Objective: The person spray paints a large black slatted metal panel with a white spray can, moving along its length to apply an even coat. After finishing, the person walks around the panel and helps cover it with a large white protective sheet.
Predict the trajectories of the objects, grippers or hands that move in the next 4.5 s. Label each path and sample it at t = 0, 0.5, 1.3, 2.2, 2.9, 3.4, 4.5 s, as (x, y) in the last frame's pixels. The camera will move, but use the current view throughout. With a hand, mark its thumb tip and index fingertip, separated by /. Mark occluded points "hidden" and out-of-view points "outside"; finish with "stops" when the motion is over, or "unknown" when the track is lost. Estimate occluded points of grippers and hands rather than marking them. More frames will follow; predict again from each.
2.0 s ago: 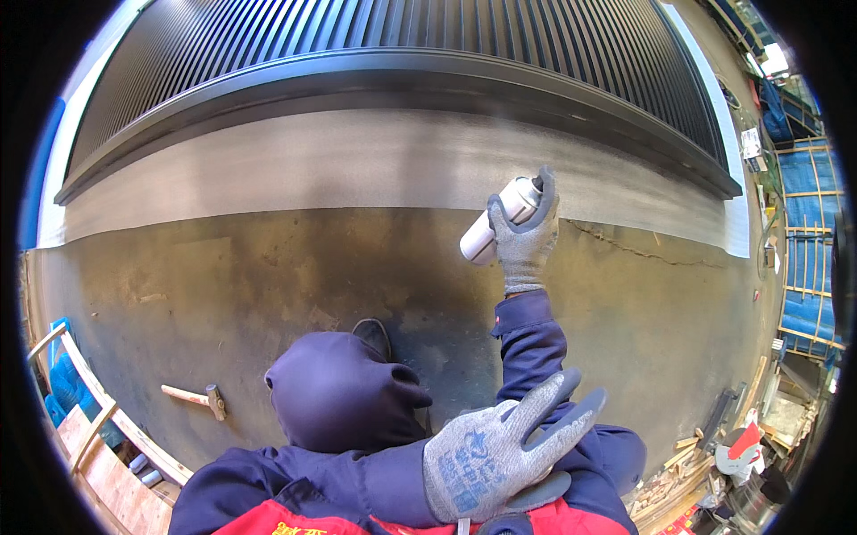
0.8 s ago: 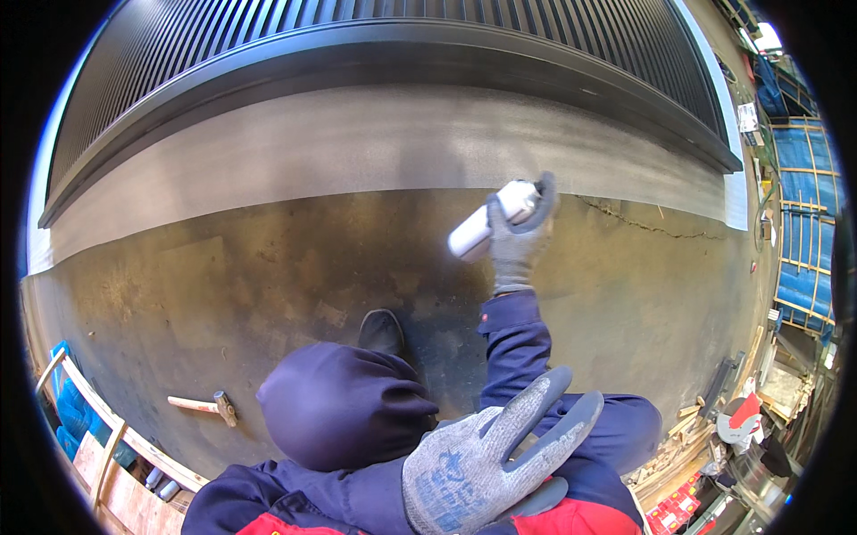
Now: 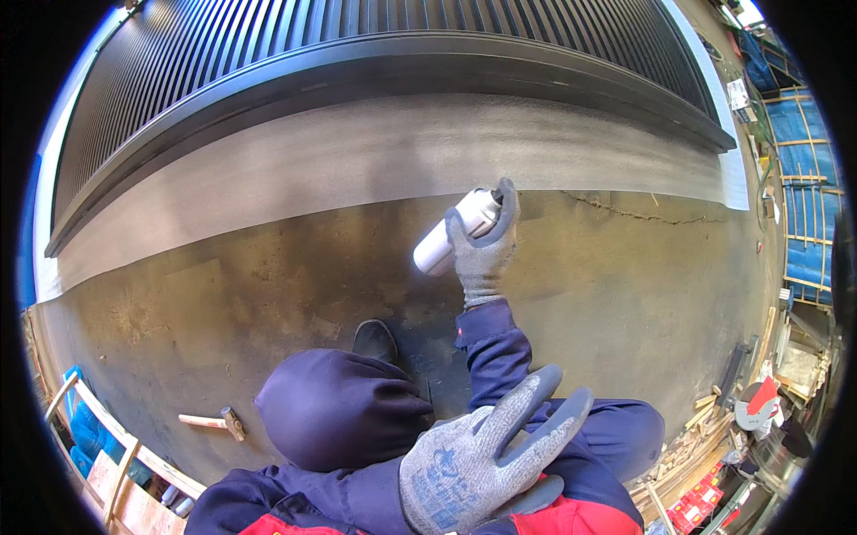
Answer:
white spray paint can: (457, 231) (517, 224) (656, 236) (497, 208) (497, 218) (806, 258) (415, 217)
clear plastic spray can cap: hidden hidden (566, 404) (573, 403) (580, 390) hidden (174, 478)
left hand: (542, 481)/(595, 400) (552, 482)/(603, 404) (573, 418)/(598, 329) (576, 416)/(604, 332) (581, 408)/(609, 320) (542, 468)/(519, 406) (189, 480)/(181, 415)
right hand: (449, 215)/(505, 183) (512, 207)/(567, 190) (663, 220)/(720, 229) (492, 209)/(540, 160) (487, 213)/(529, 162) unknown

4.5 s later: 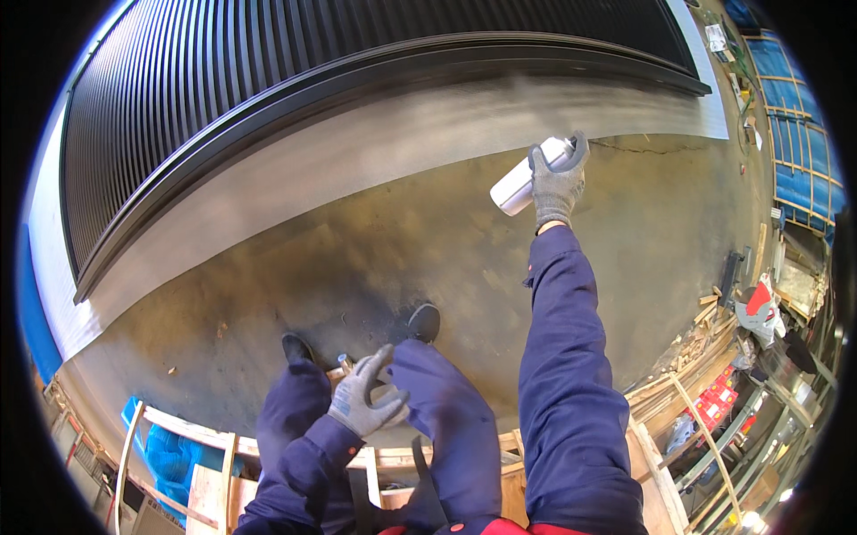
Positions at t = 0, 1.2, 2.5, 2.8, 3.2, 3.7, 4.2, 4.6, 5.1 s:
white spray paint can: (530, 177) (434, 191) (434, 210) (441, 203) (452, 202) (356, 207) (222, 252) (321, 209) (361, 205)
clear plastic spray can cap: (388, 403) (300, 332) (317, 343) (313, 347) (315, 349) (290, 362) (269, 360) (267, 363) (283, 360)
left hand: (403, 396)/(387, 345) (314, 340)/(309, 293) (334, 351)/(330, 304) (330, 357)/(326, 309) (331, 360)/(326, 310) (308, 374)/(296, 323) (285, 367)/(257, 318) (282, 371)/(256, 322) (299, 370)/(280, 322)
right hand: (532, 151)/(577, 135) (434, 171)/(483, 161) (437, 195)/(479, 186) (445, 190)/(488, 185) (459, 186)/(504, 184) (349, 188)/(385, 165) (210, 250)/(203, 213) (305, 196)/(328, 161) (349, 186)/(379, 153)

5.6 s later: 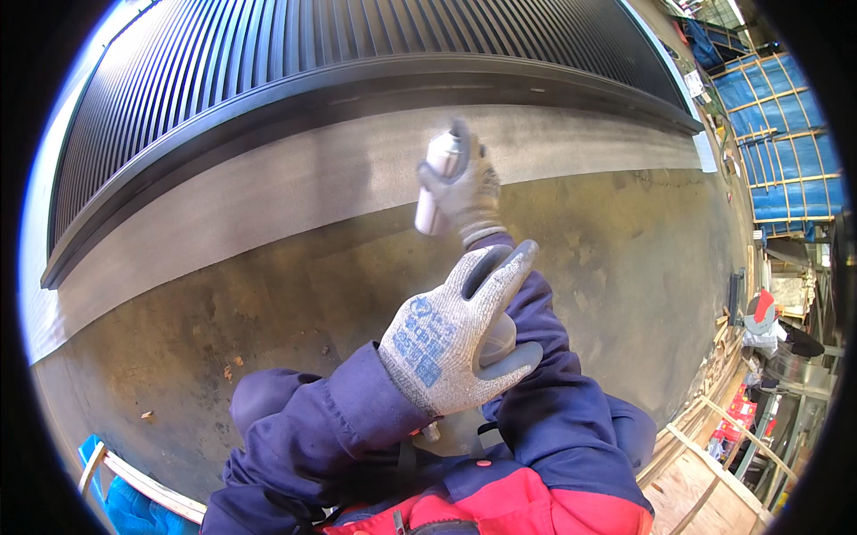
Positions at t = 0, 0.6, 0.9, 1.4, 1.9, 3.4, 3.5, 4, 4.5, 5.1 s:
white spray paint can: (438, 182) (538, 181) (424, 204) (738, 194) (457, 107) (184, 394) (193, 386) (223, 282) (216, 262) (201, 277)
clear plastic spray can cap: (497, 340) (501, 343) (498, 340) (544, 399) hidden (101, 454) (112, 447) (120, 382) (112, 376) (113, 370)
left hand: (526, 352)/(530, 244) (527, 359)/(537, 246) (520, 358)/(528, 248) (551, 432)/(588, 309) (559, 357)/(545, 239) (106, 453)/(107, 405) (121, 453)/(124, 406) (127, 394)/(132, 356) (121, 387)/(120, 348) (121, 383)/(122, 344)
right hand: (422, 174)/(457, 126) (533, 156)/(575, 128) (404, 191)/(438, 136) (456, 185)/(501, 125) (459, 78)/(521, 14) (181, 368)/(225, 344) (191, 363)/(233, 347) (222, 261)/(252, 249) (212, 238)/(246, 226) (200, 257)/(231, 248)

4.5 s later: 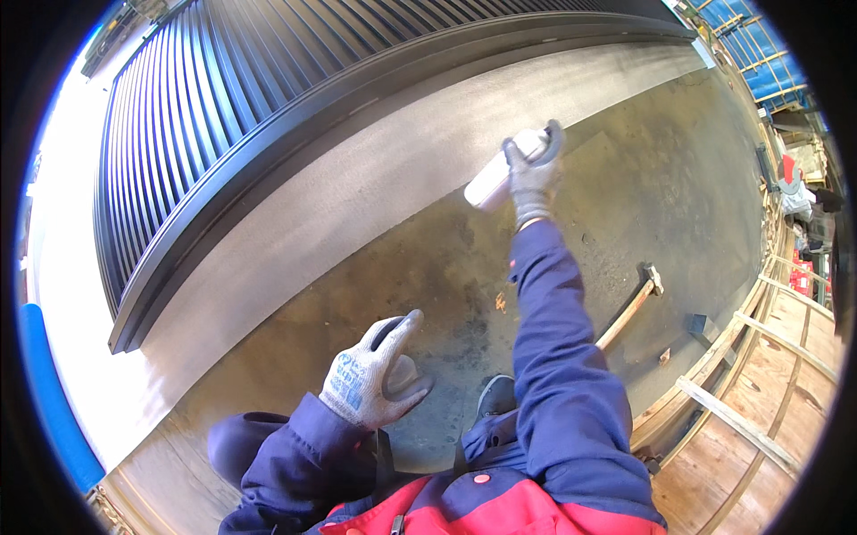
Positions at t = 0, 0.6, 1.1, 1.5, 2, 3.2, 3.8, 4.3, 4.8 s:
white spray paint can: (505, 170) (489, 191) (462, 244) (551, 170) (315, 331) (298, 335) (209, 382) (374, 283) (349, 296)
clear plastic spray can cap: (400, 377) (420, 356) (433, 343) (440, 350) (383, 354) (332, 506) (258, 530) outside (317, 532)
left hand: (423, 383)/(418, 313) (445, 365)/(442, 293) (454, 351)/(453, 281) (460, 363)/(451, 282) (412, 373)/(383, 274) (350, 533)/(291, 438) outside/(203, 466) outside/(232, 485) outside/(288, 473)
right hand: (505, 143)/(551, 122) (490, 167)/(538, 145) (458, 230)/(504, 193) (555, 145)/(591, 138) (326, 305)/(337, 253) (285, 323)/(296, 274) (202, 383)/(181, 346) (366, 259)/(404, 221) (339, 277)/(381, 237)

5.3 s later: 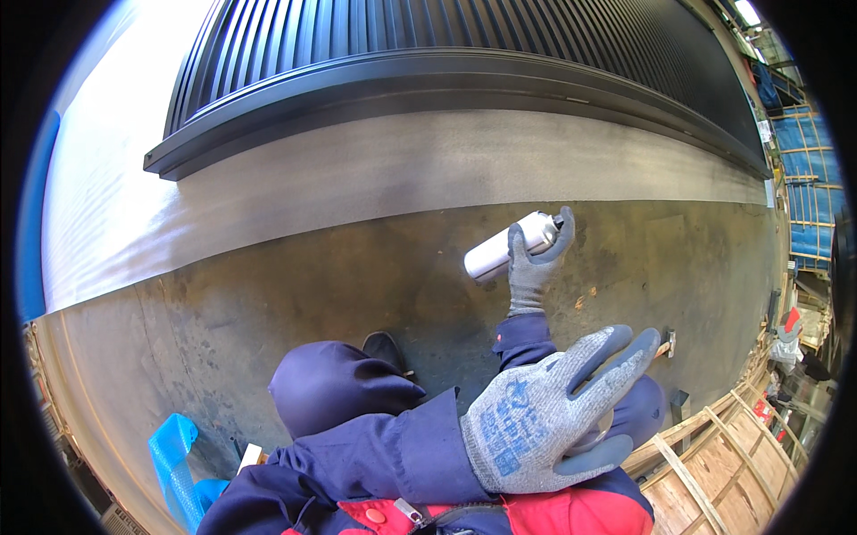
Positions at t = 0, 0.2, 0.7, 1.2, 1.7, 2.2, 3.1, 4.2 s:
white spray paint can: (510, 247) (513, 245) (404, 234) (392, 193) (629, 198) (443, 216) (598, 201) (367, 204)
clear plastic spray can cap: (593, 425) (599, 424) (592, 437) (583, 446) (603, 425) (622, 391) (628, 413) (568, 427)
left hand: (618, 448)/(649, 335) (616, 444)/(647, 339) (617, 455)/(648, 341) (613, 464)/(653, 351) (625, 442)/(666, 339) (640, 408)/(672, 308) (646, 423)/(672, 324) (611, 456)/(612, 297)
right hand: (511, 229)/(566, 211) (513, 226)/(568, 207) (391, 222)/(434, 169) (374, 184)/(408, 122) (631, 174)/(674, 164) (422, 217)/(452, 153) (607, 176)/(649, 166) (350, 194)/(373, 129)

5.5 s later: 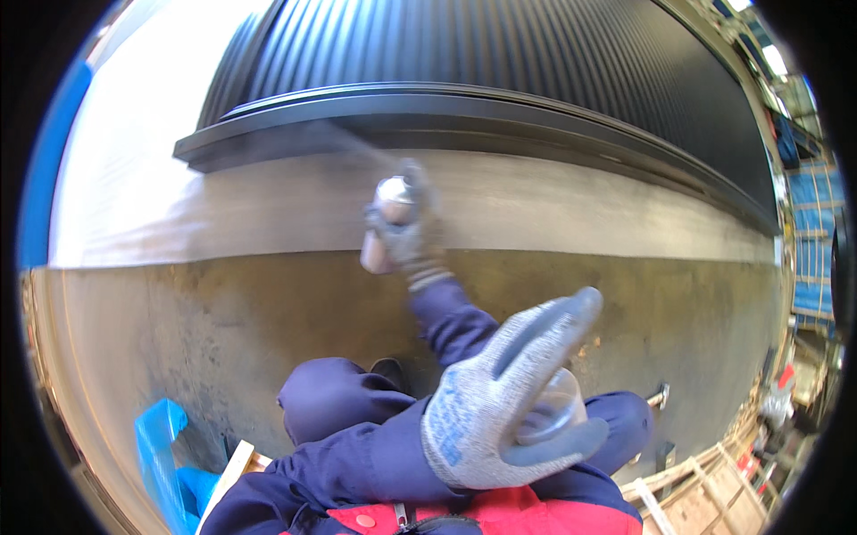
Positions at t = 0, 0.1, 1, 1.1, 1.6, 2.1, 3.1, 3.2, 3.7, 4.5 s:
white spray paint can: (387, 223) (494, 231) (762, 406) (779, 423) hidden hidden hidden hidden hidden hidden
clear plastic spray can cap: (548, 407) (570, 395) (529, 468) (538, 464) (596, 434) (675, 375) (638, 502) (659, 508) hidden hidden
left hand: (584, 424)/(589, 290) (588, 413)/(598, 290) (592, 426)/(526, 346) (525, 526)/(396, 428) outside/(304, 524) (767, 278)/(573, 159) (685, 470)/(596, 456) (706, 473)/(635, 460) (653, 451)/(559, 412) outside
right hand: (371, 210)/(410, 159) (492, 215)/(540, 189) (774, 380)/(797, 351) (791, 398)/(812, 362) unknown

